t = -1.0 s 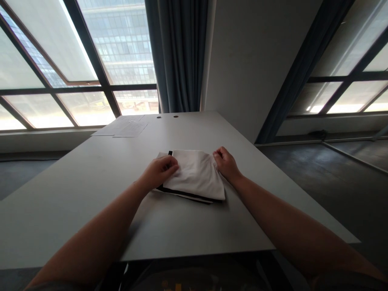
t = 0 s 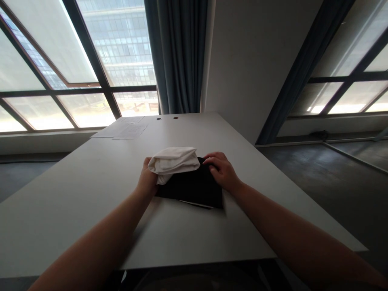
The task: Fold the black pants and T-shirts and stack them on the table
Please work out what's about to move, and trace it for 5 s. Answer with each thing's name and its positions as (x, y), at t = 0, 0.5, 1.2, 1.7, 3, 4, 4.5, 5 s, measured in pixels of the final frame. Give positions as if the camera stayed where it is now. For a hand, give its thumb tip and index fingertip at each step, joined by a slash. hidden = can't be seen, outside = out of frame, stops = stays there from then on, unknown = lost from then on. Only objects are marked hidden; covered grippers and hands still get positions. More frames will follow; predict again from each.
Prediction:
right hand: (210, 167)/(204, 165) (203, 177)/(201, 166) (200, 176)/(200, 173) (199, 176)/(201, 174) (198, 174)/(199, 171) (195, 178)/(195, 176) (194, 179)/(193, 176) (196, 179)/(197, 179)

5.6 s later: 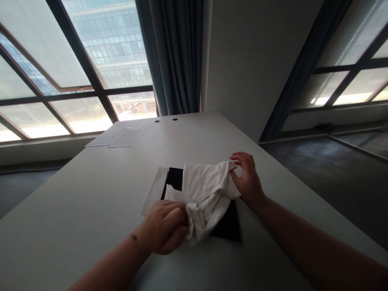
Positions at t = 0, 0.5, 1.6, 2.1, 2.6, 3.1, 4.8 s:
white T-shirt: (205, 198) (204, 200) (203, 184) (196, 197) (194, 195) (198, 202) (152, 175)
left hand: (184, 223)/(187, 226) (200, 234)/(194, 233) (169, 195)/(170, 198) (187, 224)/(184, 216) (175, 196)/(173, 196) (187, 210)/(193, 200) (126, 167)/(114, 161)
right hand: (229, 168)/(229, 163) (214, 194)/(208, 190) (236, 176)/(234, 176) (213, 190)/(214, 188) (216, 190)/(220, 197) (205, 212)/(201, 199) (213, 200)/(204, 187)

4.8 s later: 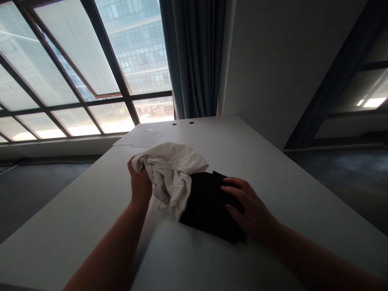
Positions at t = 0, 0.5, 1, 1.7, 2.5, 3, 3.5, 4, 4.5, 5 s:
white T-shirt: (171, 173) (125, 162) (159, 174) (132, 167) (127, 157) (123, 154) (126, 156) stops
left hand: (149, 165)/(139, 159) (151, 166)/(151, 162) (153, 167)/(154, 162) (135, 170)/(124, 169) (130, 167)/(126, 164) (130, 161)/(122, 158) (152, 170)/(151, 163) (190, 193)/(190, 176) (195, 204)/(203, 198) (195, 203)/(192, 195)
right hand: (229, 203)/(220, 189) (224, 206)/(213, 197) (224, 206)/(212, 197) (223, 207)/(212, 198) (222, 207)/(211, 197) (223, 215)/(211, 200) (230, 213)/(220, 212) (226, 210)/(218, 204) (223, 234)/(205, 219) (232, 197)/(224, 200)

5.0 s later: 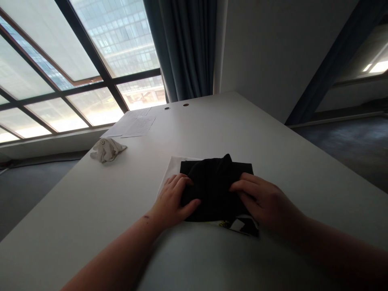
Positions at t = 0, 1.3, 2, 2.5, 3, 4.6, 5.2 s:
black pants: (215, 190) (213, 193) (206, 184) (206, 177) (207, 181) (242, 205) (217, 204)
left hand: (196, 198)/(192, 189) (169, 176)/(166, 179) (172, 185)/(174, 173) (158, 167)/(152, 162) (179, 184)/(179, 164) (191, 200)/(199, 188) (202, 223)/(198, 201)
right hand: (242, 188)/(232, 193) (252, 188)/(259, 197) (240, 189)/(246, 200) (251, 162)/(257, 173) (252, 159)/(258, 159) (254, 171)/(256, 166) (236, 230)/(209, 206)

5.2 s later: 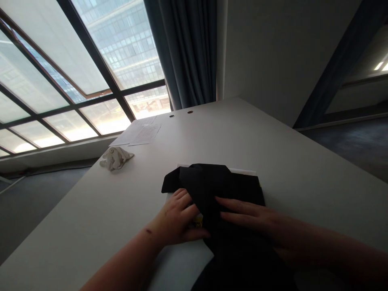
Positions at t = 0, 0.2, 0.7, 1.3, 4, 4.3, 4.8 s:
black pants: (227, 214) (222, 219) (224, 220) (211, 218) (118, 159) (118, 162) (110, 166)
black, white and yellow printed T-shirt: (198, 220) (198, 220) (198, 220) (198, 220) (198, 220) (198, 220) (225, 208)
left hand: (212, 236)/(206, 211) (208, 225)/(207, 219) (178, 192)/(183, 195) (162, 178)/(161, 172) (128, 167)/(123, 163) (126, 172)/(116, 168) (195, 194)/(197, 186)
right hand: (249, 245)/(220, 217) (246, 232)/(229, 228) (252, 194)/(264, 199) (254, 191)/(253, 194) (240, 240)/(231, 246) (245, 254)/(230, 247) (244, 225)/(228, 213)

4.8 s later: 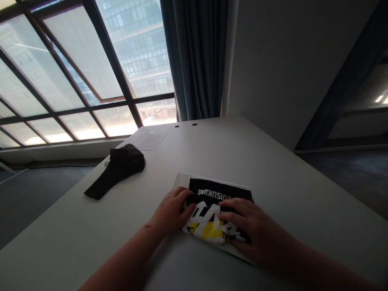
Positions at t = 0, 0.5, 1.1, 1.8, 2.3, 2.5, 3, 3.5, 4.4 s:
black, white and yellow printed T-shirt: (213, 213) (228, 198) (217, 208) (220, 212) (222, 214) (223, 215) (221, 214) (215, 215) (213, 209)
left hand: (191, 202)/(193, 195) (215, 214)/(196, 179) (205, 216)/(205, 191) (203, 215)/(208, 189) (199, 217)/(213, 203) (203, 218)/(212, 198) (200, 218)/(211, 207) (195, 205)/(199, 209) (198, 209)/(201, 209)
right hand: (234, 237)/(220, 223) (240, 194)/(234, 199) (238, 212)/(224, 197) (239, 200)/(239, 196) (238, 200)/(242, 201) (240, 199)/(235, 192) (239, 206)/(230, 196) (239, 218)/(220, 216) (230, 234)/(236, 243)

